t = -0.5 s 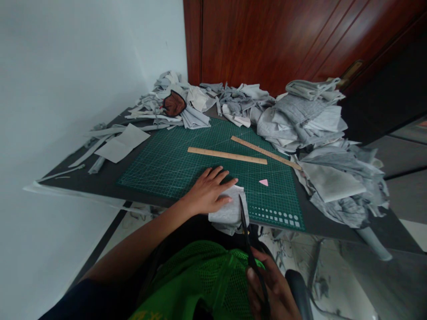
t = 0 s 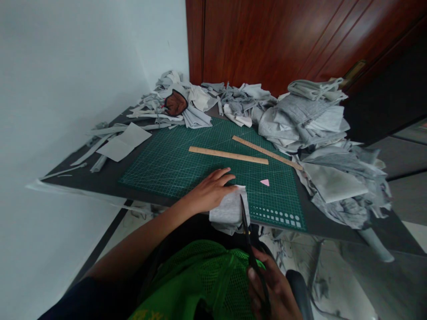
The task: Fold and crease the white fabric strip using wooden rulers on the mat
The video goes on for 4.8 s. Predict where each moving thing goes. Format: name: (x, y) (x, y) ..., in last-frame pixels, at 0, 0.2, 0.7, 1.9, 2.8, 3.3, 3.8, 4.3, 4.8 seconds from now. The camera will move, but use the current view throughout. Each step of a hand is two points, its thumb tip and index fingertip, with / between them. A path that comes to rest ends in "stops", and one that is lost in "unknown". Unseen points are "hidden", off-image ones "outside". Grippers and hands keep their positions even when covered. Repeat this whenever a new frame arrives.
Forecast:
white rectangular fabric strip: (228, 210) (228, 209) (228, 209) (228, 210) (227, 210) (228, 210) (227, 210) (229, 209) (225, 179)
black tailor scissors: (251, 250) (250, 248) (250, 239) (247, 229) (247, 227) (246, 227) (247, 228) (252, 232) (256, 229)
left hand: (220, 191)/(237, 189) (222, 192)/(238, 187) (228, 198)/(237, 188) (230, 199)/(237, 186) (230, 199)/(237, 187) (230, 199)/(237, 187) (229, 198)/(237, 188) (229, 192)/(236, 182) (204, 166)/(201, 163)
right hand: (254, 269)/(248, 252) (252, 266)/(246, 251) (255, 259)/(251, 247) (246, 238)/(246, 230) (246, 240)/(247, 230) (246, 241)/(247, 230) (249, 240)/(248, 231) (262, 252)/(255, 242) unknown

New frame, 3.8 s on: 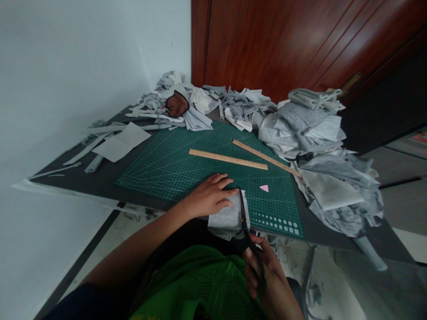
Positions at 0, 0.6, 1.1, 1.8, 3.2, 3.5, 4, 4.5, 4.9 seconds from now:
white rectangular fabric strip: (227, 216) (228, 215) (225, 184) (255, 194) (252, 194) stops
black tailor scissors: (248, 236) (252, 240) (256, 236) (262, 231) hidden (242, 259) (236, 254) (233, 247) (233, 246)
thin white fabric offcut: hidden hidden (232, 172) (243, 174) (241, 176) stops
left hand: (230, 203)/(238, 193) (229, 198)/(236, 187) (205, 170)/(202, 167) (226, 192)/(224, 184) (212, 224)/(226, 209) (209, 223)/(225, 209) (209, 224)/(224, 209) (210, 224)/(224, 208) (210, 227)/(224, 209)
right hand: (251, 249)/(248, 239) (263, 262)/(255, 250) unknown

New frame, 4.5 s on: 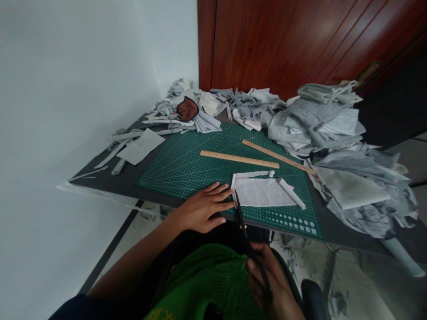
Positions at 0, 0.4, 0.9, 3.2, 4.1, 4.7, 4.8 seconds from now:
black tailor scissors: (248, 243) (247, 241) (246, 243) (255, 246) (246, 229) stops
left hand: (223, 221)/(237, 206) (224, 224)/(236, 206) (224, 225)/(236, 206) (226, 233)/(232, 199) (226, 222)/(234, 195) stops
right hand: (250, 259)/(247, 252) (250, 256)/(246, 250) (247, 259)/(244, 252) (266, 265)/(259, 258) (248, 242)/(248, 237) stops

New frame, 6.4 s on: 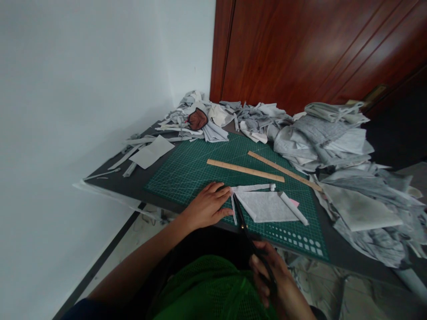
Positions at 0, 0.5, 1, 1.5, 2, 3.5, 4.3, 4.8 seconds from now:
black tailor scissors: (248, 239) (246, 238) (246, 238) (245, 239) (246, 240) (244, 242) (244, 244) (267, 246)
right hand: (252, 252)/(252, 247) (246, 252)/(247, 245) (246, 252)/(247, 247) (244, 252)/(245, 246) (245, 252)/(246, 247) (245, 256)/(246, 250) (246, 262)/(245, 253) (272, 259)/(272, 248)

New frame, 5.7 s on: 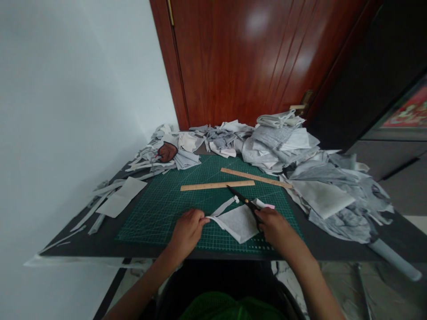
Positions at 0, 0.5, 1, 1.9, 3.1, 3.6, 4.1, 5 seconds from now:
white rectangular fabric strip: (238, 222) (247, 219) (243, 222) (236, 220) (237, 221) (237, 222) (218, 219) (224, 218)
black tailor scissors: (251, 206) (257, 211) (257, 211) (251, 211) (266, 205) (301, 200) (299, 206) (299, 206)
thin white fabric offcut: (222, 207) (228, 222) (377, 258) hidden hidden hidden hidden hidden
left hand: (205, 217)/(203, 224) (217, 259)/(217, 236) (231, 245)/(241, 236) (229, 230)/(222, 228) (219, 220)/(218, 217) (212, 224)/(218, 218) (197, 221)/(199, 225) (187, 225)/(189, 219)
right hand: (266, 223)/(254, 218) (226, 237)/(214, 233) (383, 253)/(381, 247) (254, 229)/(262, 221) (280, 203)/(280, 209) (303, 206)/(307, 207) (235, 234)/(228, 222) (261, 214)/(261, 212)

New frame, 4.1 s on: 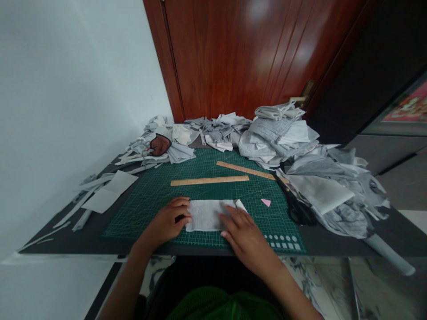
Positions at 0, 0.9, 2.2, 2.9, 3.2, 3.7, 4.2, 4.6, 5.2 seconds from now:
white rectangular fabric strip: (211, 215) (217, 214) (219, 213) (219, 215) (218, 215) (218, 215) (219, 215) (223, 214) (233, 221)
left hand: (189, 217)/(191, 221) (179, 221)/(180, 215) (180, 220)/(181, 213) (177, 222)/(183, 208) (178, 222)/(183, 207) (178, 221)/(183, 207) (177, 221)/(184, 207) (187, 222)/(196, 209) (221, 234)/(223, 216)
right hand: (228, 231)/(221, 217) (255, 209)/(255, 207) (262, 212)/(256, 202) (263, 214)/(257, 204) (262, 214)/(256, 203) (262, 213)/(256, 203) (263, 213)/(257, 202) (255, 211)/(250, 211) (241, 215)/(237, 211)

